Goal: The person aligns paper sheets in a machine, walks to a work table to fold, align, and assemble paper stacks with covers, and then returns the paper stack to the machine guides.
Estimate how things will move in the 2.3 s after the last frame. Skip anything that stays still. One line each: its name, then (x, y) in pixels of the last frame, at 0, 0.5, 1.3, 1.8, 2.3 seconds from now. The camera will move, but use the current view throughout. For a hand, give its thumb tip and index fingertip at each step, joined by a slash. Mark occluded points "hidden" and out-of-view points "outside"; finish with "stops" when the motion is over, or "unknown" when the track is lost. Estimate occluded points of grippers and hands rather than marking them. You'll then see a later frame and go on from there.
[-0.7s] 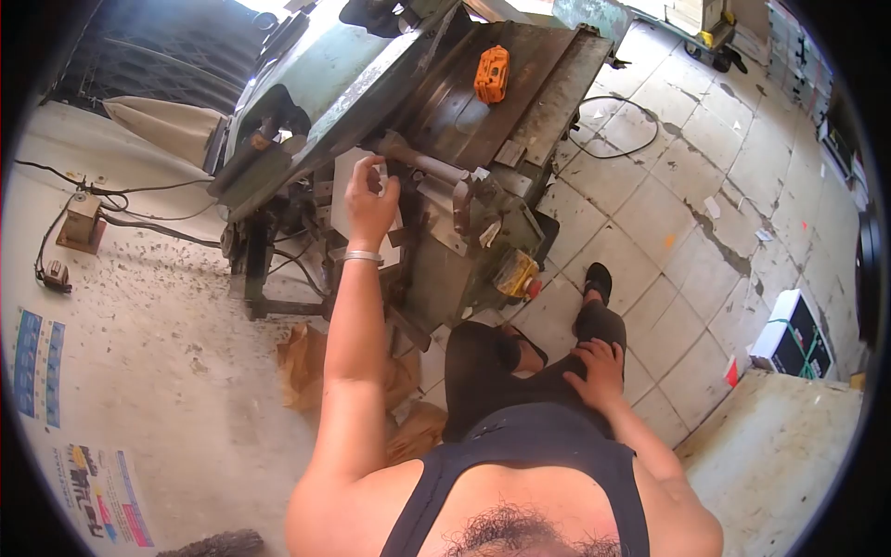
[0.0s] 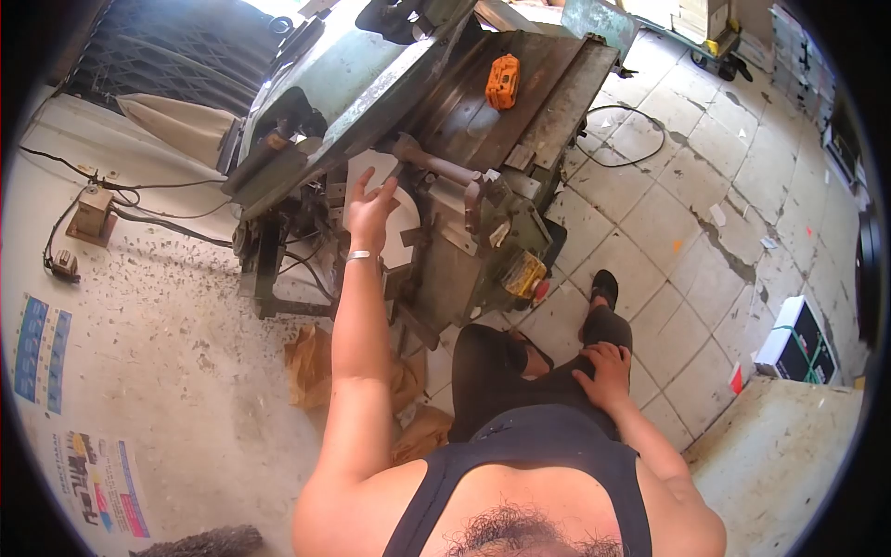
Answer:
left hand: (393, 181)/(374, 169) (388, 181)/(386, 180) (400, 301)/(396, 293) (497, 406)/(498, 371) (506, 414)/(515, 378)
right hand: (576, 374)/(584, 353) (579, 372)/(587, 352) (573, 376)/(580, 357) (565, 377)/(582, 351) (584, 417)/(612, 399)

